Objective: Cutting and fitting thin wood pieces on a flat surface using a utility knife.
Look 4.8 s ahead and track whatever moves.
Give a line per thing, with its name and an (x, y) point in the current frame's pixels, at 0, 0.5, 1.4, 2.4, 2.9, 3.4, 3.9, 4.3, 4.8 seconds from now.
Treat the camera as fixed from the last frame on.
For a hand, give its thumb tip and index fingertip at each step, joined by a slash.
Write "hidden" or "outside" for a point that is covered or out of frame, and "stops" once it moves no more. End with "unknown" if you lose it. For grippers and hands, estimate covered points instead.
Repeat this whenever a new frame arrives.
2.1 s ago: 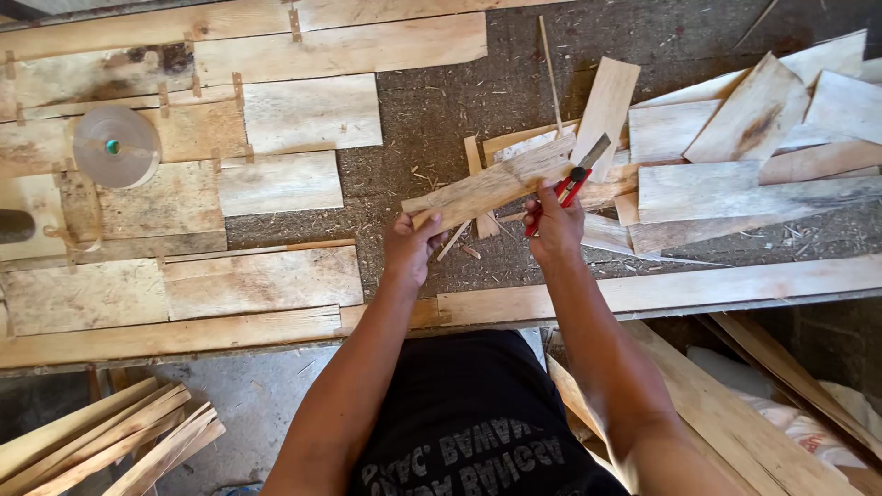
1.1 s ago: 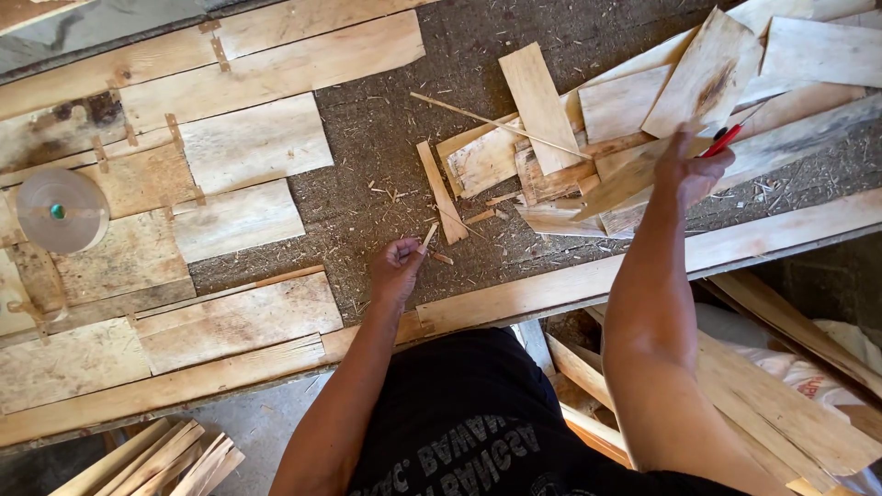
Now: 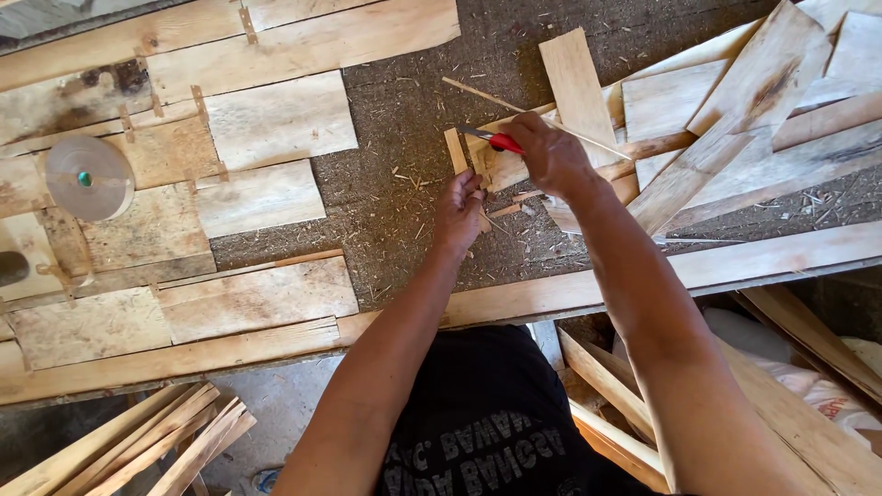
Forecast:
red utility knife: (500, 142) (518, 139) (583, 129) (628, 148) (620, 163) (645, 196) (653, 205) (637, 217) (642, 222)
long pale veneer strip: (648, 79) (635, 80) (483, 134) (333, 253) (423, 186) (578, 152) (590, 173) (575, 183) (541, 204)
small rectangular veneer piece: (577, 94) (576, 93) (592, 95) (601, 135) (595, 125) stops
left hand: (478, 193)/(473, 171) (486, 167)/(484, 178) (300, 190)/(304, 186) (153, 335)/(154, 330) (218, 315)/(217, 310) (342, 227)/(338, 219) (347, 223)/(368, 220) (364, 235)/(364, 222) (339, 248)/(336, 233)
right hand: (530, 150)/(502, 125) (529, 145)/(530, 122) (590, 144)/(602, 134) (602, 159)/(642, 142) (616, 158)/(593, 152) (645, 177)/(627, 159) (627, 187)/(636, 185) (609, 199)/(619, 198) (618, 201)/(626, 200)

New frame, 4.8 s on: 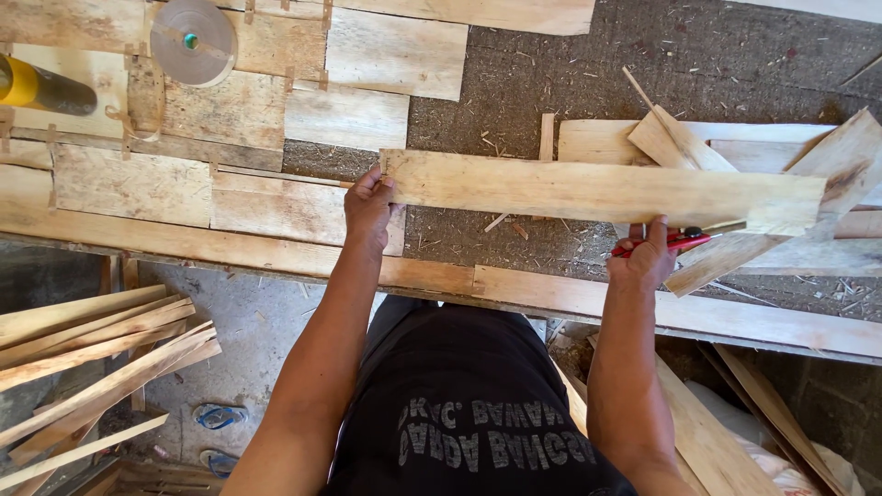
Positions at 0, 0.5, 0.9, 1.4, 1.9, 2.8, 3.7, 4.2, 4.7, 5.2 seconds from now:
red utility knife: (679, 241) (647, 247) (567, 254) (546, 245) (522, 246) (413, 174) stops
long pale veneer strip: (601, 192) (536, 207) (465, 210) (441, 201) (429, 197) (447, 164) (451, 164) stops
left hand: (392, 179)/(393, 165) (337, 198)/(333, 196) (277, 189)/(277, 196) (273, 182)/(271, 187) (269, 183)/(266, 188) (293, 162)/(291, 161) (397, 177)/(407, 162) (403, 180)/(411, 163) stops
right hand: (665, 216)/(669, 218) (622, 225)/(625, 229) (540, 232)/(547, 232) (523, 227)/(527, 227) (503, 244)/(507, 240) (414, 215)/(422, 163) (417, 215)/(431, 169) (414, 217)/(430, 167) (419, 214)/(426, 162) (419, 216)/(420, 171)

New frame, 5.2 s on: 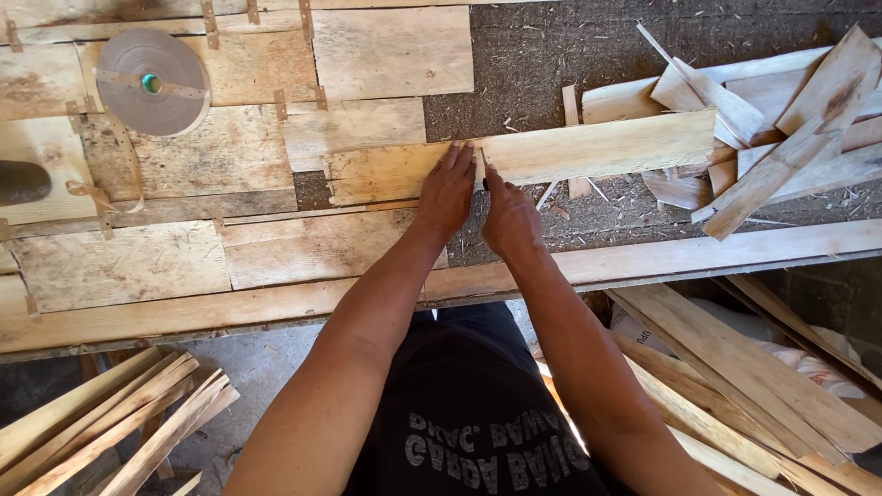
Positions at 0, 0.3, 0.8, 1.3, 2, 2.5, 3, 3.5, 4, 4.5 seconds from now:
red utility knife: (485, 172) (486, 179) (488, 195) (489, 202) (482, 167) (479, 164) (479, 168) (481, 196) (483, 226) (478, 174)
left hand: (466, 184)/(473, 157) (463, 181)/(472, 155) (469, 179)/(473, 157) (468, 180)/(470, 152) (464, 173)/(466, 166) (461, 177)/(465, 166) (459, 180)/(467, 159) (464, 183)/(465, 164) (457, 184)/(459, 160) (450, 170)/(456, 154)
right hand: (498, 217)/(492, 169) (501, 221)/(493, 172) (500, 234)/(493, 191) (501, 239)/(495, 196) (487, 198)/(490, 160) (483, 201)/(489, 157) (488, 206)/(485, 161) (497, 233)/(487, 197) (497, 252)/(485, 219) (487, 203)/(486, 170)

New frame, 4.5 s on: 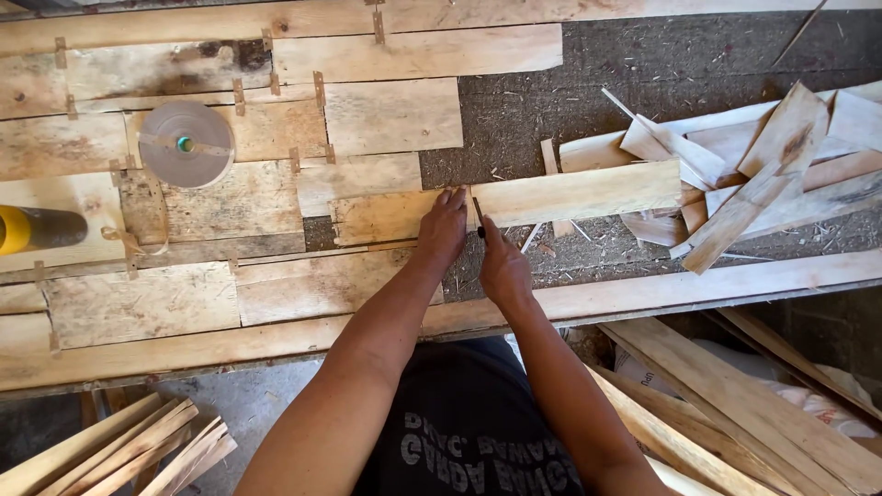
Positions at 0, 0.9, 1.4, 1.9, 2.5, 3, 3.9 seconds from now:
red utility knife: (481, 222) (474, 213) (481, 247) (530, 224) (538, 196) (564, 173) (526, 205)
long pale veneer strip: (510, 203) (505, 201) (571, 195) (571, 195) (590, 202) (663, 137) (663, 137)
short yellowish veneer piece: hidden hidden (402, 214) (403, 215) (418, 219) (416, 223) (440, 236)
left hand: (455, 218)/(460, 204) (453, 219)/(460, 200) (456, 225)/(462, 202) (465, 229)/(463, 203) (400, 235)/(388, 203) (351, 244)/(331, 228) (368, 250)/(348, 239)
right hand: (490, 248)/(488, 217) (484, 252)/(482, 210) (493, 275)/(485, 246) (528, 251)/(539, 229) (549, 237)/(543, 182) (547, 190)/(554, 187) (508, 220)/(513, 223)

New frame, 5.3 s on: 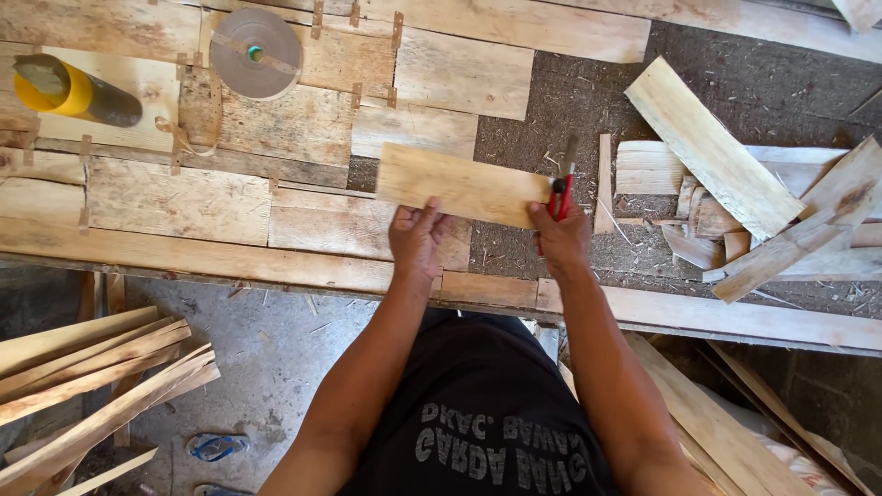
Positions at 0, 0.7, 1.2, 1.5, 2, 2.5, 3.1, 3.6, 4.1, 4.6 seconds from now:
red utility knife: (562, 193) (642, 237) (641, 234) (597, 217) (586, 220) (571, 219) (573, 248) (576, 222) (568, 219) (570, 236)
short yellowish veneer piece: (466, 187) (559, 225) (563, 223) (575, 226) (571, 226) (564, 222) stops
left hand: (436, 199)/(428, 191) (520, 230)/(533, 202) (536, 233)/(538, 202) (547, 242)/(546, 204) (541, 240)/(545, 204) (534, 235)/(536, 200) (534, 237)/(535, 200) (532, 237)/(533, 200) (528, 234)/(532, 200) (526, 233)/(531, 201)
right hand: (529, 202)/(539, 206) (611, 244)/(617, 244) (626, 244)/(636, 240) (584, 248)/(586, 215) (570, 252)/(570, 213) (560, 253)/(556, 214) (573, 277)/(561, 242) (568, 240)/(566, 211) (564, 245)/(557, 208) (567, 260)/(557, 226)

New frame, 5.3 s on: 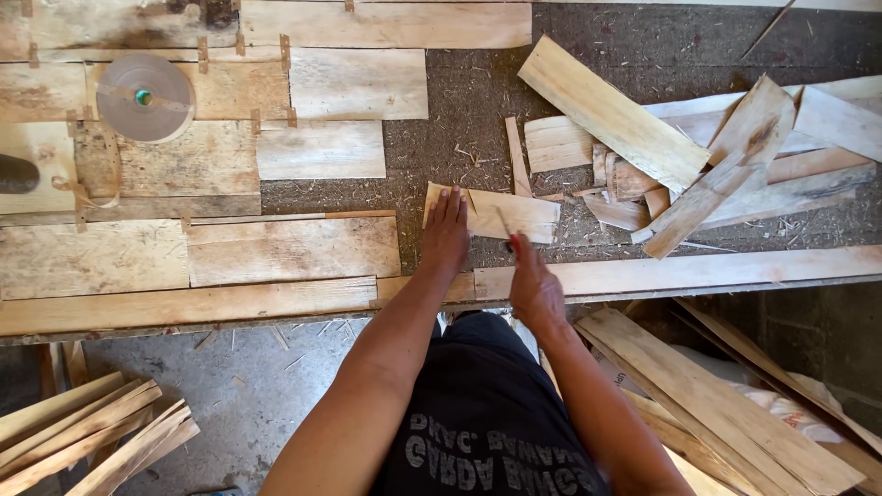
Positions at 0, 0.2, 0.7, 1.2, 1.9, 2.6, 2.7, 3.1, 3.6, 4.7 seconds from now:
red utility knife: (511, 240) (572, 231) (600, 217) (601, 227) stops
short yellowish veneer piece: (492, 214) (493, 215) (503, 216) (499, 215) (470, 213) (441, 206) (441, 207) (443, 210) (443, 209) (431, 187)
left hand: (470, 232)/(461, 196) (473, 234)/(464, 197) (472, 263)/(462, 234) (402, 261)/(387, 235) (446, 230)/(435, 216) (413, 225)/(411, 217) (413, 226)/(408, 218) (417, 231)/(411, 224) (414, 226)/(411, 218) (365, 228)/(369, 228)
right hand: (523, 271)/(518, 239) (565, 244)/(573, 233) (589, 234)/(613, 210) (532, 256)/(538, 187) (516, 248)/(525, 181) (493, 202)/(492, 199) (492, 202)/(493, 198) (493, 204)/(496, 201) (512, 197)/(502, 200) (500, 197)/(497, 204)

